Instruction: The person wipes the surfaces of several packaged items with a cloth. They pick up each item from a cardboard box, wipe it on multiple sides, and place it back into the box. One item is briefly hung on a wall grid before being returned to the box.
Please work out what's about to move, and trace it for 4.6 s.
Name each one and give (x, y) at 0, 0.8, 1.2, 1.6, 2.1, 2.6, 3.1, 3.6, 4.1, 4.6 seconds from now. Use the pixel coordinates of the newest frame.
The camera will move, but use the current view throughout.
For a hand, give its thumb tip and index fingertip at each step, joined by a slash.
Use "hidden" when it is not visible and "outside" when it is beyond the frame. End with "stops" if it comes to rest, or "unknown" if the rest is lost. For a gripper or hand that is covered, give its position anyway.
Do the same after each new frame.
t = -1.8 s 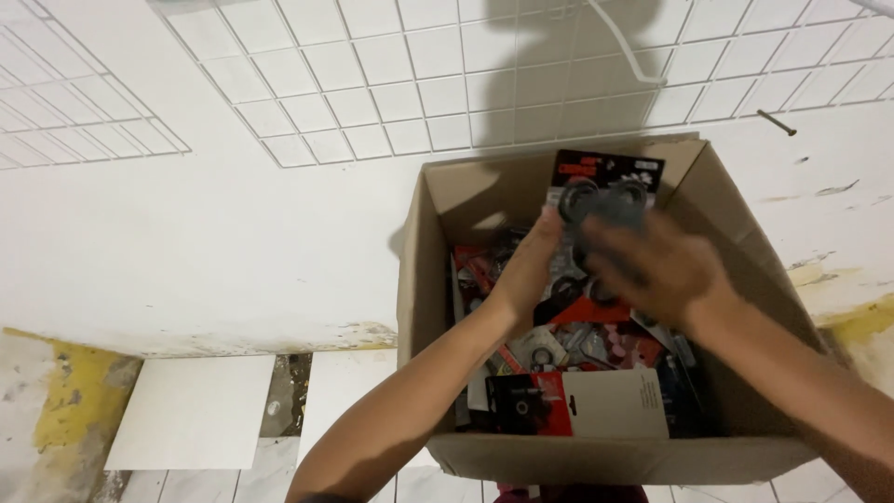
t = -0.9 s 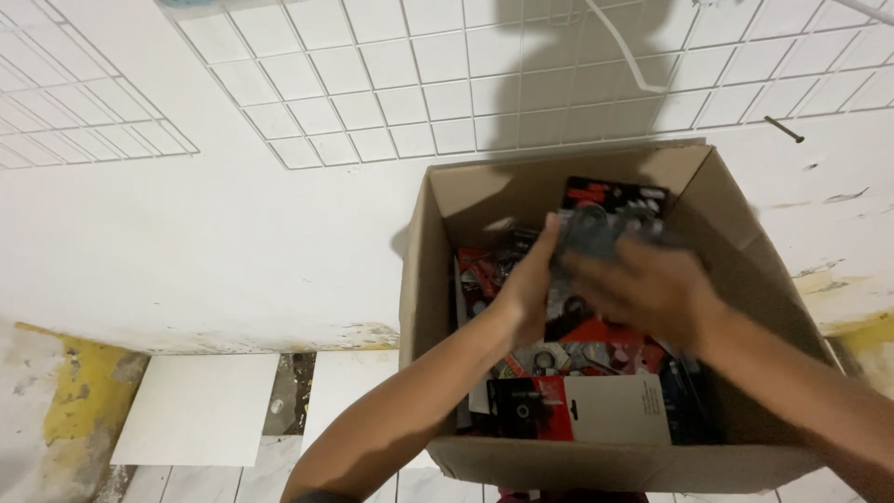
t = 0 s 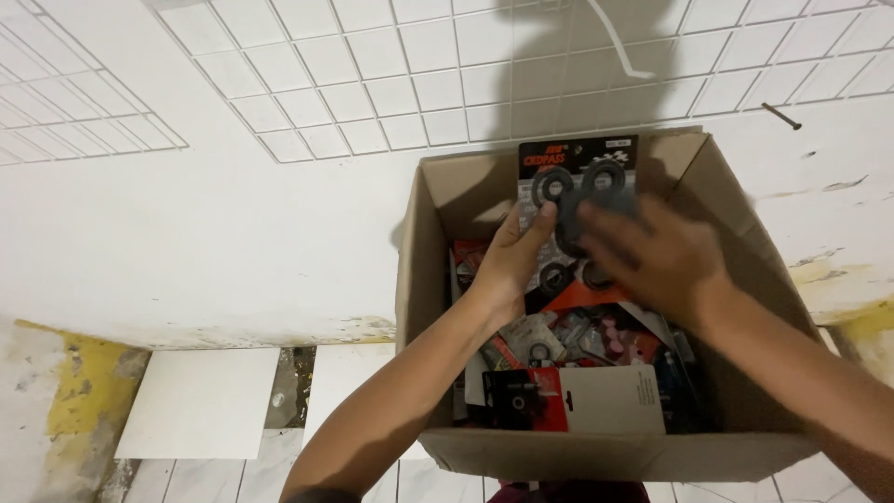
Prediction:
black and orange blister pack of ring seals: (576, 231) (526, 189) (538, 194) (556, 208) (558, 208) (564, 218) (581, 233) (587, 235) (582, 238) (577, 226)
grey cloth with yellow patch: (601, 218) (595, 225) (577, 243) (573, 257) (597, 243) (582, 259) (580, 255) (586, 249) (588, 272) (587, 266)
left hand: (560, 202)/(542, 180) (489, 182)/(492, 161) (503, 178)/(501, 162) (523, 196)/(538, 182) (529, 201)/(538, 183) (537, 181)/(517, 187) (548, 198)/(535, 199) (555, 193)/(547, 200) (548, 175)/(548, 193) (515, 184)/(532, 203)
right hand: (590, 245)/(578, 222) (583, 252)/(574, 234) (572, 271)/(563, 241) (569, 283)/(554, 260) (593, 254)/(591, 223) (574, 274)/(571, 247) (583, 280)/(577, 269) (577, 271)/(563, 250) (560, 302)/(552, 285) (554, 293)/(547, 269)

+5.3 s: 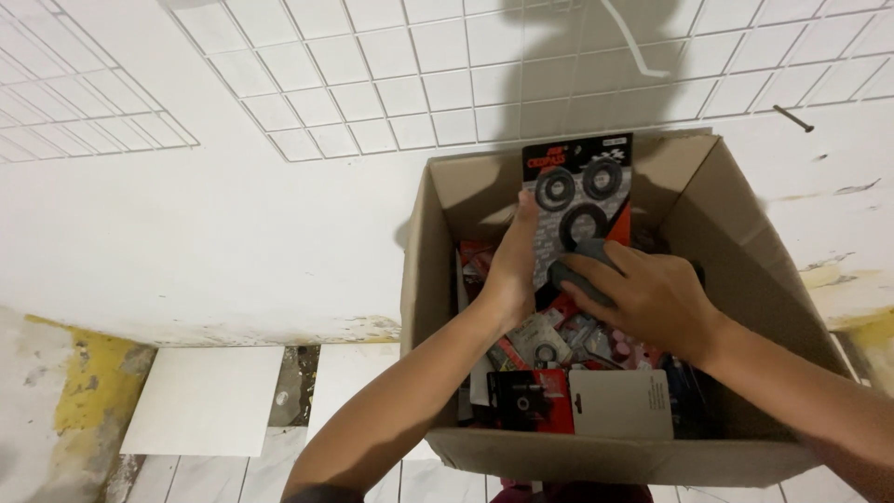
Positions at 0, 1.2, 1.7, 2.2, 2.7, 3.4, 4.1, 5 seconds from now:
black and orange blister pack of ring seals: (578, 226) (578, 218) (589, 232) (594, 236) (585, 231) (590, 231) (600, 252) (592, 247)
grey cloth with yellow patch: (590, 265) (611, 254) (628, 221) (669, 181) (609, 227) (603, 236) (629, 202) (632, 189)
left hand: (515, 181)/(543, 192) (522, 193)/(541, 177) (539, 200)/(558, 187) (541, 200)/(561, 189) (547, 208)/(540, 193) (538, 185)/(541, 187) (549, 204)/(596, 206) (539, 205)/(555, 201)
right hand: (569, 279)/(568, 255) (598, 265)/(601, 241) (612, 225)/(611, 207) (645, 194)/(659, 163) (590, 263)/(604, 205) (590, 267)/(570, 253) (609, 227)/(611, 186) (610, 213)/(604, 181)

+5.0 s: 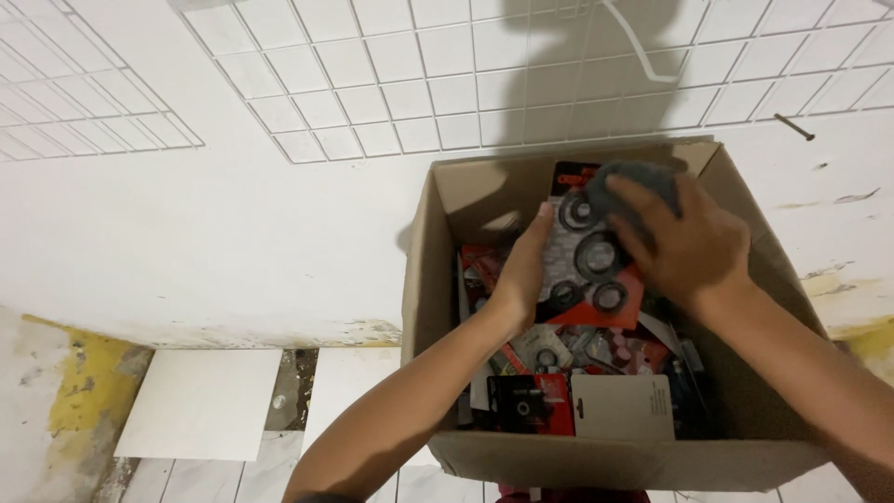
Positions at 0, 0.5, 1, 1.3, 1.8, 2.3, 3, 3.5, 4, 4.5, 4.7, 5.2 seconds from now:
black and orange blister pack of ring seals: (594, 251) (605, 263) (597, 277) (597, 283) (580, 233) (572, 227) (603, 244) (604, 247) (597, 245) (619, 256) (612, 255) (610, 245)
grey cloth with yellow patch: (634, 194) (639, 190) (621, 224) (630, 221) (608, 228) (590, 257) (613, 235) (602, 261) (630, 238) (645, 199) (625, 207) (655, 183)
left hand: (542, 209)/(557, 206) (560, 208)/(573, 210) (573, 219)/(573, 216) (591, 251)/(606, 236) (537, 192)/(531, 190) (524, 188)/(513, 189) (558, 192)/(586, 209) (533, 204)/(581, 228) (542, 203)/(594, 205) (583, 233)/(601, 217) (579, 242)/(592, 215) (593, 218)/(574, 208)
right hand: (611, 218)/(607, 186) (618, 217)/(616, 172) (608, 249)/(586, 220) (605, 241)/(600, 206) (600, 249)/(577, 215) (572, 284)/(556, 260) (591, 270)/(577, 251) (589, 287)/(576, 249) (596, 261)/(590, 214) (628, 210)/(637, 168) (613, 227)/(600, 199) (639, 202)/(630, 168)

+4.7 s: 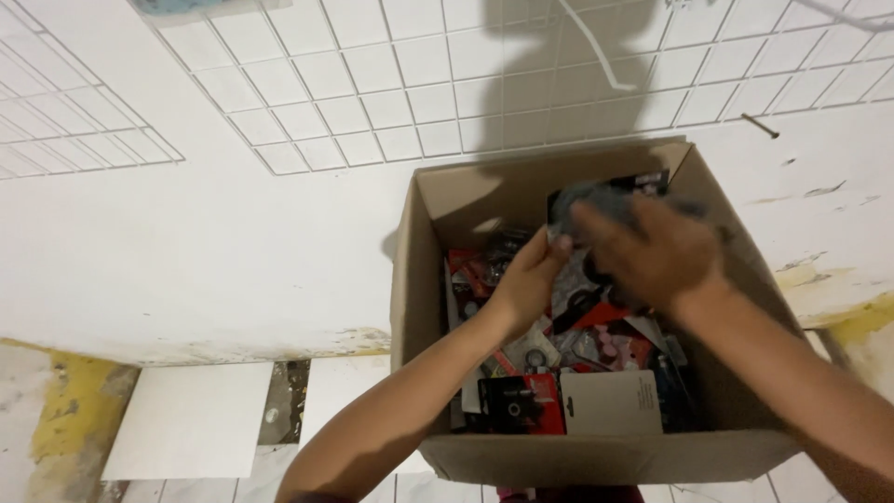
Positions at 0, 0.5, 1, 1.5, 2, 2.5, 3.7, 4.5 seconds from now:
black and orange blister pack of ring seals: (598, 261) (595, 251) (585, 255) (577, 269) (582, 285) (576, 282) (577, 271) (575, 266)
grey cloth with yellow patch: (608, 214) (635, 190) (638, 184) (595, 220) (601, 245) (582, 264) (601, 225) (574, 270)
left hand: (565, 249)/(577, 222) (577, 226)/(559, 216) (560, 217)/(548, 210) (541, 220)/(537, 216) (538, 221)/(539, 224) (522, 215)/(544, 231) (528, 212)/(547, 223) (518, 202)/(534, 214)
right hand: (597, 233)/(583, 208) (621, 209)/(610, 176) (615, 209)/(615, 172) (588, 253)/(576, 219) (591, 271)/(574, 244) (572, 290)/(557, 256) (573, 251)/(590, 239) (565, 297)/(552, 251)

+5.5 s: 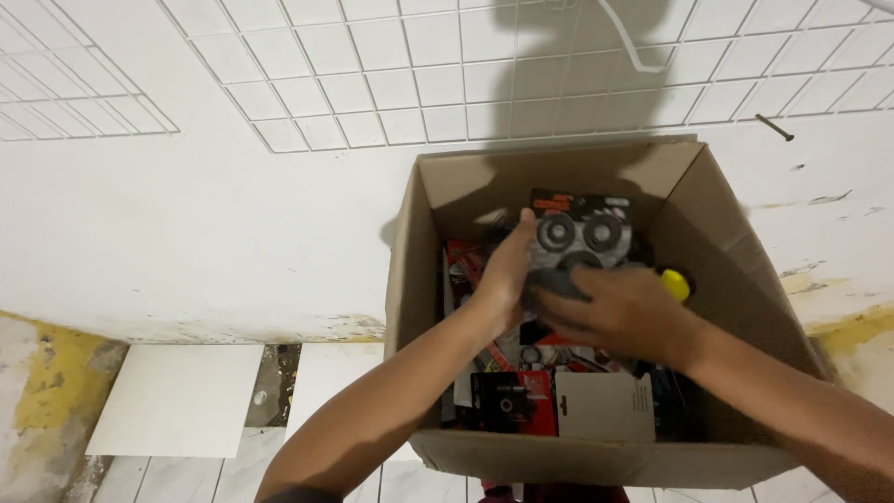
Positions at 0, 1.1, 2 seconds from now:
black and orange blister pack of ring seals: (576, 268) (579, 288) (579, 265)
grey cloth with yellow patch: (573, 286) (603, 227) (576, 270)
right hand: (553, 304)/(543, 284) (583, 257)/(573, 227) (565, 295)/(556, 275)

